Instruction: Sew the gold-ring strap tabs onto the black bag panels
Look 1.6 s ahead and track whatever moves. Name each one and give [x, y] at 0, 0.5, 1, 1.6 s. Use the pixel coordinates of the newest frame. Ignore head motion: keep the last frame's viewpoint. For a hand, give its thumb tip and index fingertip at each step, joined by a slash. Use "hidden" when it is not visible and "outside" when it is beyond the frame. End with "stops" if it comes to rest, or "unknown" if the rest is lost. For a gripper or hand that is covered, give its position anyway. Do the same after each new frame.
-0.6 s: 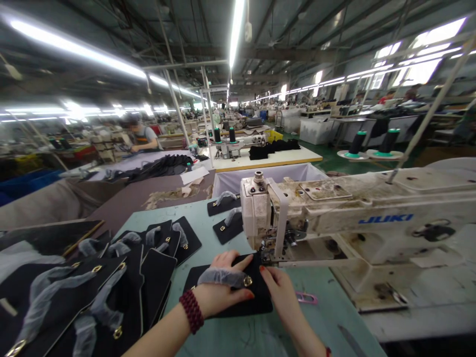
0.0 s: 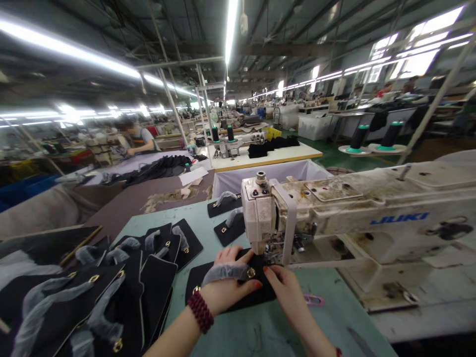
black bag panel with wrapped handle and gold rings: [231, 283] [232, 278] [234, 275] [230, 270]
left hand: [259, 285]/[256, 252] [257, 281]/[256, 254] [260, 282]/[255, 254] [257, 270]/[253, 257]
right hand: [264, 266]/[262, 280] [264, 264]/[263, 280] [267, 273]/[267, 293] [266, 268]/[265, 289]

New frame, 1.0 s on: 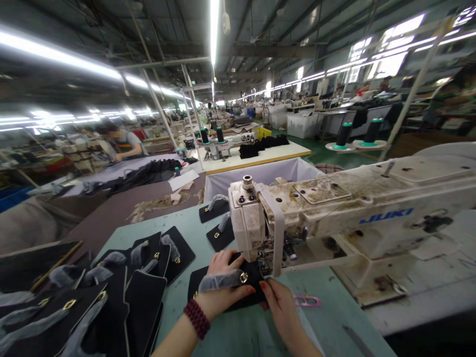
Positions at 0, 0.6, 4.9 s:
black bag panel with wrapped handle and gold rings: [227, 286] [222, 281] [252, 323]
left hand: [254, 290]/[248, 260] [251, 278]/[247, 264] [255, 272]/[257, 275]
right hand: [262, 280]/[263, 301] [260, 275]/[260, 297] [344, 273]/[333, 268]

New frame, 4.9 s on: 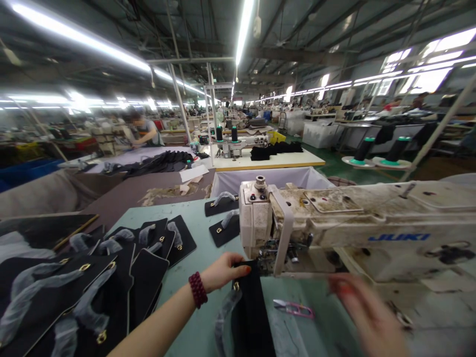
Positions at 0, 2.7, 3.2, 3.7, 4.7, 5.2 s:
black bag panel with wrapped handle and gold rings: [244, 317] hidden [219, 327] [241, 325] [239, 253] [239, 253]
black bag panel with wrapped handle and gold rings: [146, 282] [146, 282] [146, 282] [146, 282] [136, 319] [230, 355]

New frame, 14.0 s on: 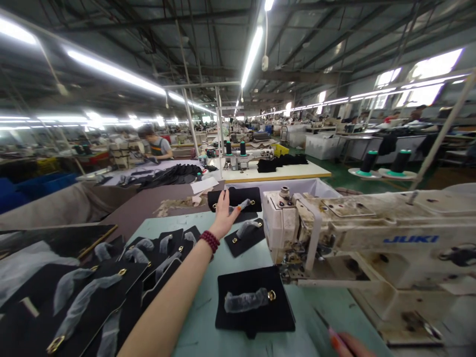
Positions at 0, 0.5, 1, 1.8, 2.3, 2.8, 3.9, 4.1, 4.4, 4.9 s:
black bag panel with wrapped handle and gold rings: [235, 200] [242, 210] stops
black bag panel with wrapped handle and gold rings: [254, 300] [254, 301] [242, 304] [243, 285] [242, 283] [242, 280] [244, 278] [245, 274] [246, 274] [248, 283]
left hand: [238, 209]/[234, 197] [258, 346]/[248, 298] [274, 308]/[269, 274] [269, 289]/[265, 261] [268, 285]/[263, 268] [269, 280]/[264, 268] unknown

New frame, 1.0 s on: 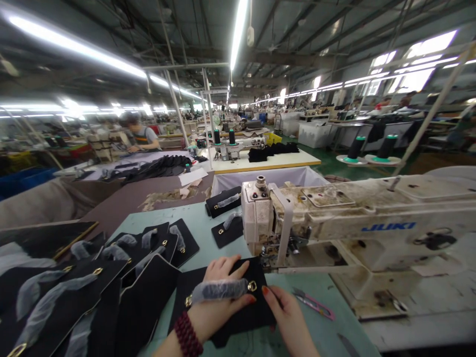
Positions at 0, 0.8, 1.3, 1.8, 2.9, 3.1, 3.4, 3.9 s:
black bag panel with wrapped handle and gold rings: [222, 297] [223, 278] [222, 276] [222, 273] [224, 271] [225, 268] [227, 267] [228, 275]
left hand: [252, 299]/[249, 265] [249, 280]/[247, 252] [248, 276]/[245, 259] [249, 272]/[246, 259] unknown
right hand: [263, 288]/[257, 304] [260, 269]/[257, 286] [262, 279]/[258, 297] [263, 277]/[262, 298] [262, 273]/[262, 292] [261, 269]/[262, 290] [260, 265]/[261, 289] [259, 264]/[261, 288]

